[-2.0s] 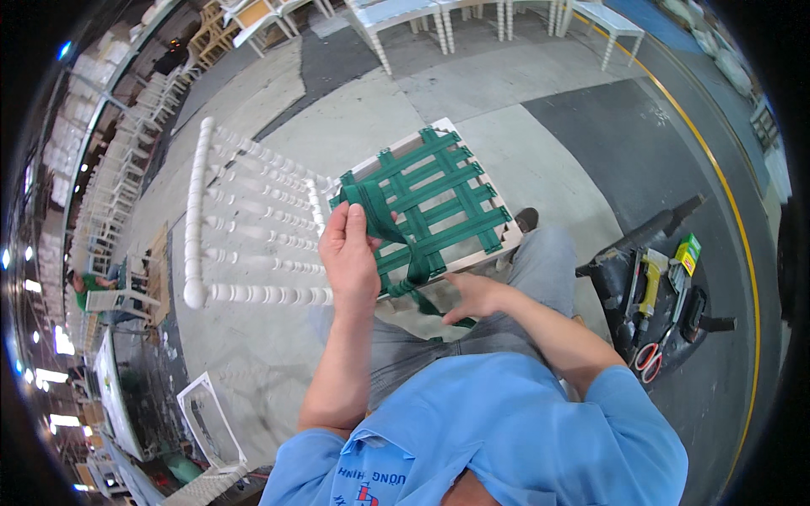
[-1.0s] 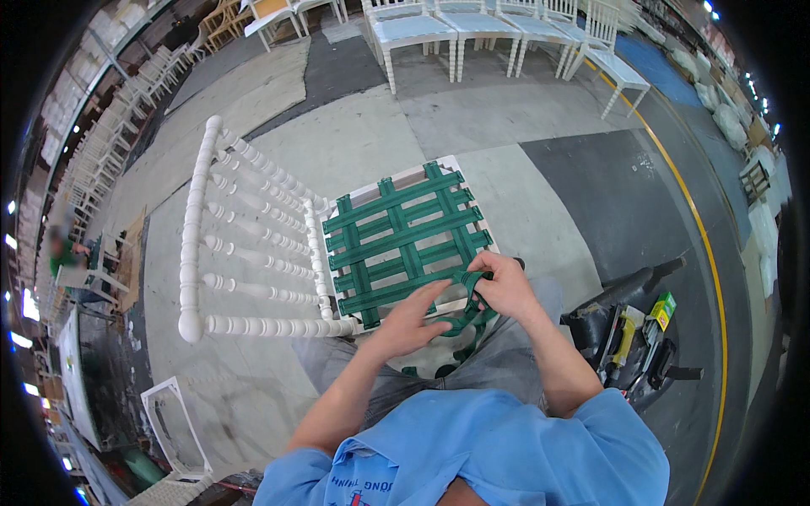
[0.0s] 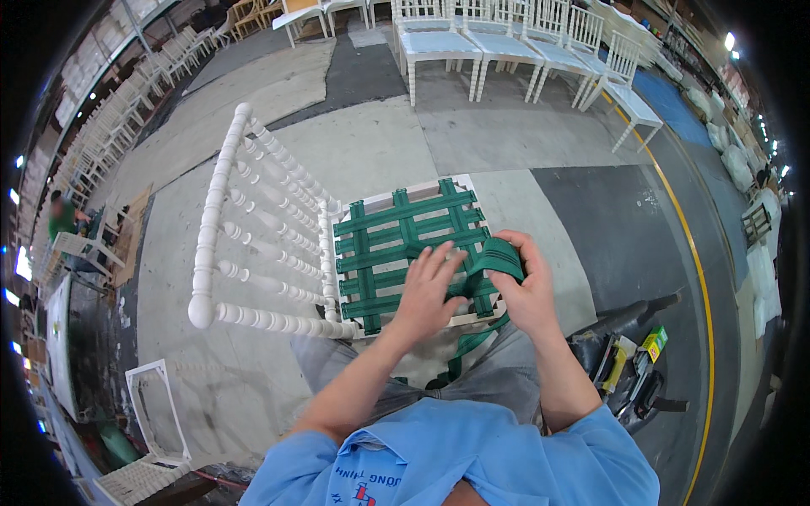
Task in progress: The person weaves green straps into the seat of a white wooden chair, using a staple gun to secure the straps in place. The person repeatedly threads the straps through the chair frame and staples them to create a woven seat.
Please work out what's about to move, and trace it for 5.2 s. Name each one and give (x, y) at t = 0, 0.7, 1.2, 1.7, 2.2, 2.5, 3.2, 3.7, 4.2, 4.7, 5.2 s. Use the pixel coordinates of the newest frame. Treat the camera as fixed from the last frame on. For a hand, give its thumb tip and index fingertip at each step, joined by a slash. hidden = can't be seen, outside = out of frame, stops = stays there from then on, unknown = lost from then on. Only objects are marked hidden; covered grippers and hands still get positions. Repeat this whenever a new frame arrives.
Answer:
long green webbing strap: (496, 261) (461, 303) (359, 234) (394, 352) (411, 360) (411, 346) (413, 327) (407, 320) (400, 303) (404, 308) (399, 299)
left hand: (460, 296)/(458, 264) (427, 306)/(454, 320) (334, 182)/(345, 178) (387, 342)/(395, 328) (410, 364)/(413, 343) (403, 348)/(396, 334) (398, 314)/(403, 306) (395, 319)/(399, 315) (379, 268)/(387, 262) (373, 260)/(382, 253) (373, 245)/(381, 242)
right hand: (493, 269)/(498, 237) (455, 312)/(461, 277) (428, 386)/(440, 362) (431, 355)/(419, 324) (416, 332)/(418, 344) (415, 333)/(413, 340) (413, 296)/(412, 293) (403, 293)/(401, 283) (401, 269)/(398, 263) (394, 258)/(401, 256) (394, 230)/(399, 235)

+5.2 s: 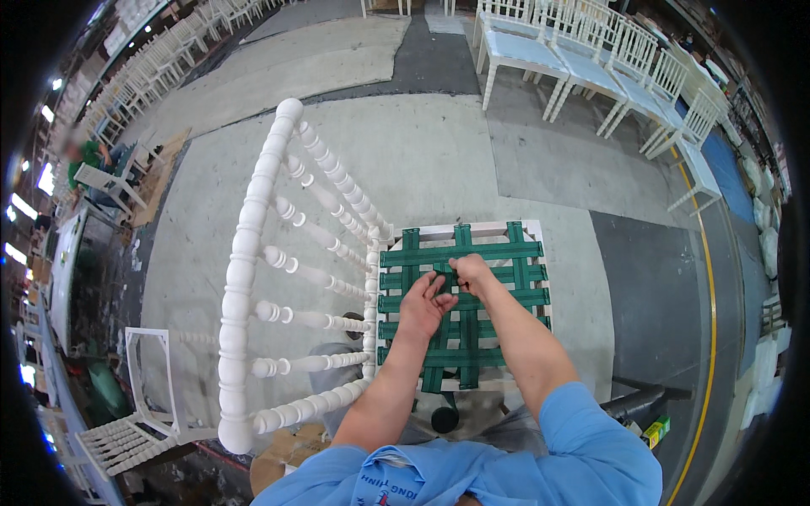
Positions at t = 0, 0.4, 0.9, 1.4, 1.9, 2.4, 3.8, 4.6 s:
long green webbing strap: (438, 339) (440, 331) (442, 327) (441, 317) (442, 314) (443, 311) (443, 322) (442, 325)
left hand: (426, 278)/(433, 274) (417, 251)/(430, 246) (425, 258)/(436, 253) (457, 393)/(454, 393) (430, 248)/(426, 234) (432, 234)/(434, 237) (443, 250)/(434, 230) (445, 247)/(436, 227)
right hand: (449, 261)/(454, 269) (451, 249)/(456, 252) (442, 236)/(445, 238) (440, 229)/(445, 234) (439, 233)/(443, 237) (444, 233)/(444, 229) (452, 221)/(455, 212) (627, 439)/(631, 442)

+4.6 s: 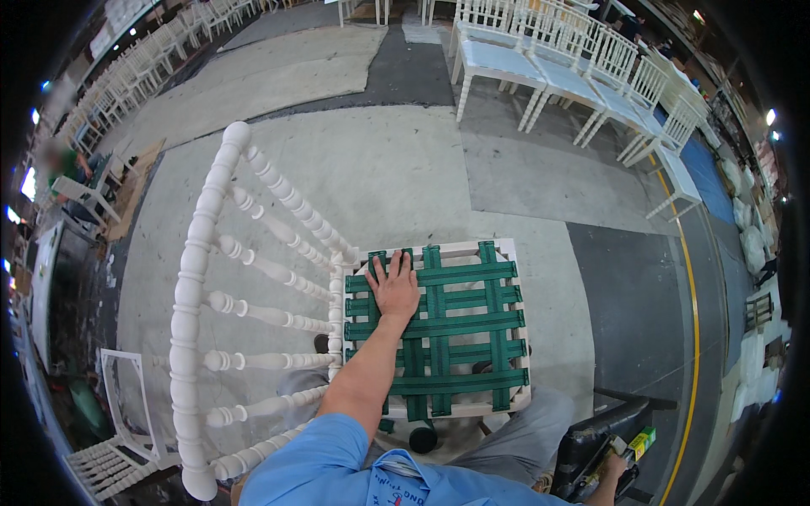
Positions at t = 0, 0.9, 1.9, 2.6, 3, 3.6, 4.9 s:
long green webbing strap: (413, 352) (418, 356) (422, 360) (422, 369) (423, 368) (419, 356) (412, 383)
yellow pneumatic staple gun: (609, 466) (523, 318) (424, 267) (416, 267) (419, 268) (480, 293) (595, 469)
left hand: (414, 270)/(405, 250) (417, 273)/(409, 254) (412, 292)/(404, 272) (412, 305)/(409, 285) (413, 305)/(410, 285) (409, 302)/(401, 285) (412, 378)/(411, 382)
right hand: (612, 452)/(616, 453) (513, 292)/(510, 294) (406, 241)/(413, 253) (396, 246)/(405, 255) (400, 248)/(410, 256) (469, 264)/(471, 271) (627, 436)/(630, 438)

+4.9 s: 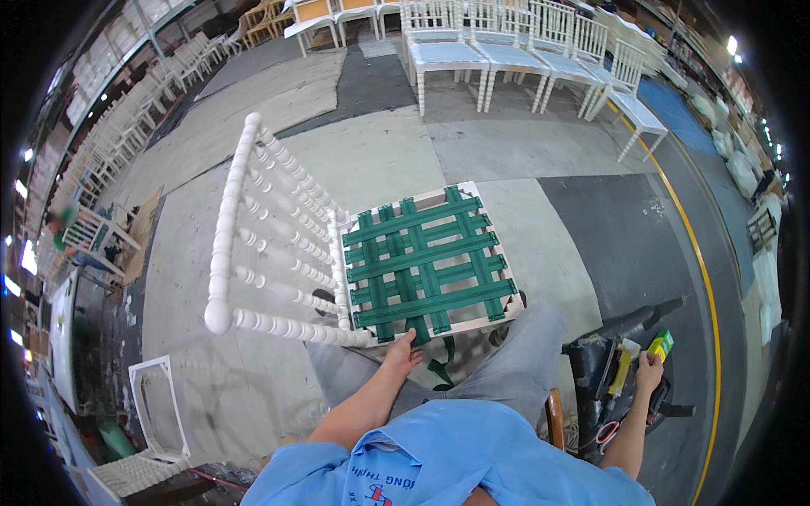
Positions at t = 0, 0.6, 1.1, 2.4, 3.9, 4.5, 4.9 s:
white wooden chair with green woven seat: (375, 272) (373, 270) (373, 272) (375, 270) (378, 282) (374, 288) (387, 257)
long green webbing strap: (416, 329) (421, 321) (426, 333) (420, 330) (413, 357) (412, 366) (397, 336)
left hand: (414, 322)/(417, 330) (423, 312)/(422, 316) (431, 336)/(433, 344) (418, 326)/(432, 336) (406, 336)/(418, 336) (402, 330)/(412, 328) (406, 312)/(412, 313)
right hand: (641, 348)/(646, 352) (569, 327)/(577, 316) (449, 331)/(451, 326) (432, 349)/(434, 348) (429, 310)/(417, 313) (438, 327)/(428, 332) (461, 347)/(461, 349)

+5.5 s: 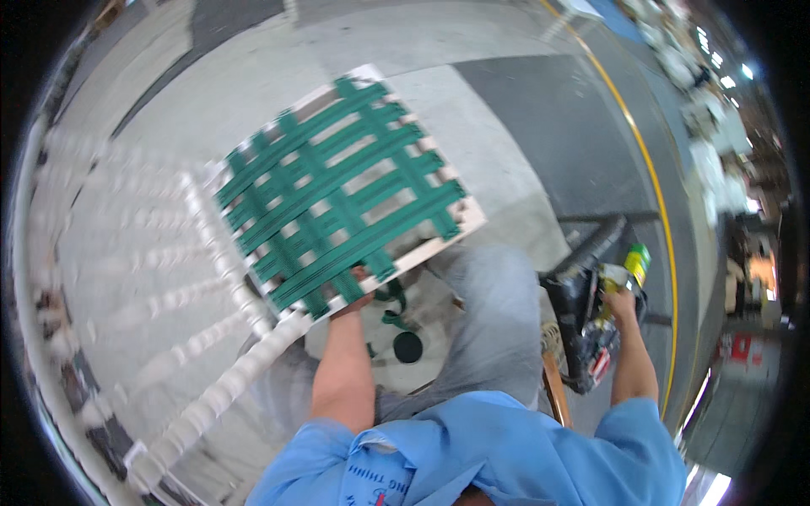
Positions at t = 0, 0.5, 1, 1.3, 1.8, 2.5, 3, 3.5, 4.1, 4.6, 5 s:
long green webbing strap: (347, 286) (365, 273) (372, 269) (373, 268) (371, 268) (371, 294) (347, 283) (351, 276) (352, 281) (352, 299) (350, 310)
yellow pneumatic staple gun: (610, 293) (540, 299) (397, 311) (394, 315) (385, 324) (466, 334) (409, 318) (389, 313) (378, 323) (607, 301) (631, 302)
left hand: (336, 262)/(341, 259) (341, 257)/(348, 253) (343, 255)/(353, 251) (344, 255)/(355, 251) (341, 252)/(354, 246) (369, 297)/(377, 296) (326, 259)/(329, 268) (327, 248)/(331, 255) (328, 245)/(331, 254) (345, 275)/(347, 271) (348, 303)/(333, 284)
right hand: (601, 295)/(607, 285) (532, 278)/(532, 275) (368, 302)/(381, 299) (364, 308)/(378, 301) (362, 313)/(373, 313) (439, 312)/(443, 310) (384, 305)/(393, 304) (367, 302)/(379, 297) (357, 309)/(368, 308) (590, 279)/(590, 271) (630, 271)/(622, 276)

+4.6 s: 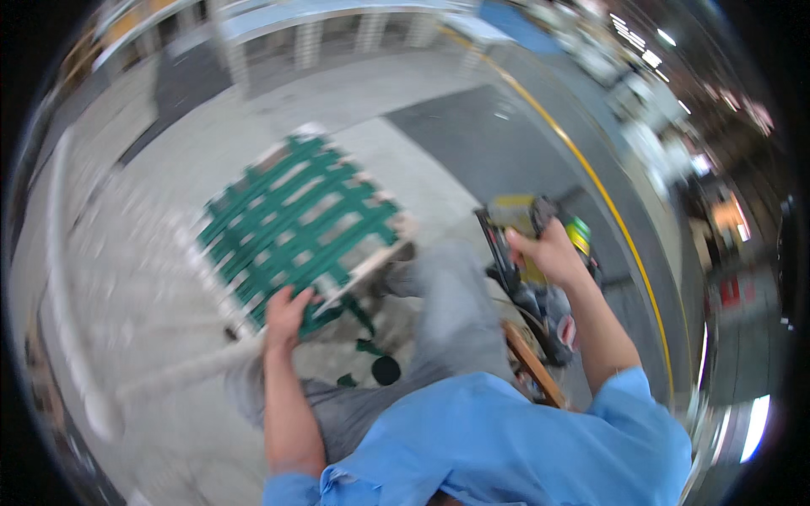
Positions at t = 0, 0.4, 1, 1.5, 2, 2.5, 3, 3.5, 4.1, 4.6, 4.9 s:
long green webbing strap: (319, 314) (320, 327) (317, 324) (317, 325) (306, 315) (307, 312) (307, 317) (379, 282) (393, 306) (376, 327) (366, 306)
yellow pneumatic staple gun: (519, 240) (568, 263) (550, 271) stops
red and white handled scissors: (563, 326) (563, 326) (568, 328) (584, 320) (385, 287) (350, 285) (399, 226) (580, 321) (573, 311) (576, 309) (581, 311)
left hand: (309, 292)/(312, 291) (316, 319)/(301, 306) (318, 322)/(303, 312) (304, 307)/(310, 307) (287, 292)/(298, 297) (293, 292)/(303, 298) (301, 300)/(303, 295) (378, 284)/(375, 268) (390, 325)/(382, 309) (366, 302)/(372, 300) (348, 279)/(354, 276)
right hand: (504, 235)/(507, 232) (563, 239)/(559, 248) (565, 322)/(572, 326) (586, 320)/(583, 314) (401, 300)/(388, 274) (368, 288)/(347, 279) (398, 249)/(397, 221) (567, 323)/(581, 318) (564, 317)/(575, 310) (572, 307)/(583, 298) (530, 270)/(534, 255)

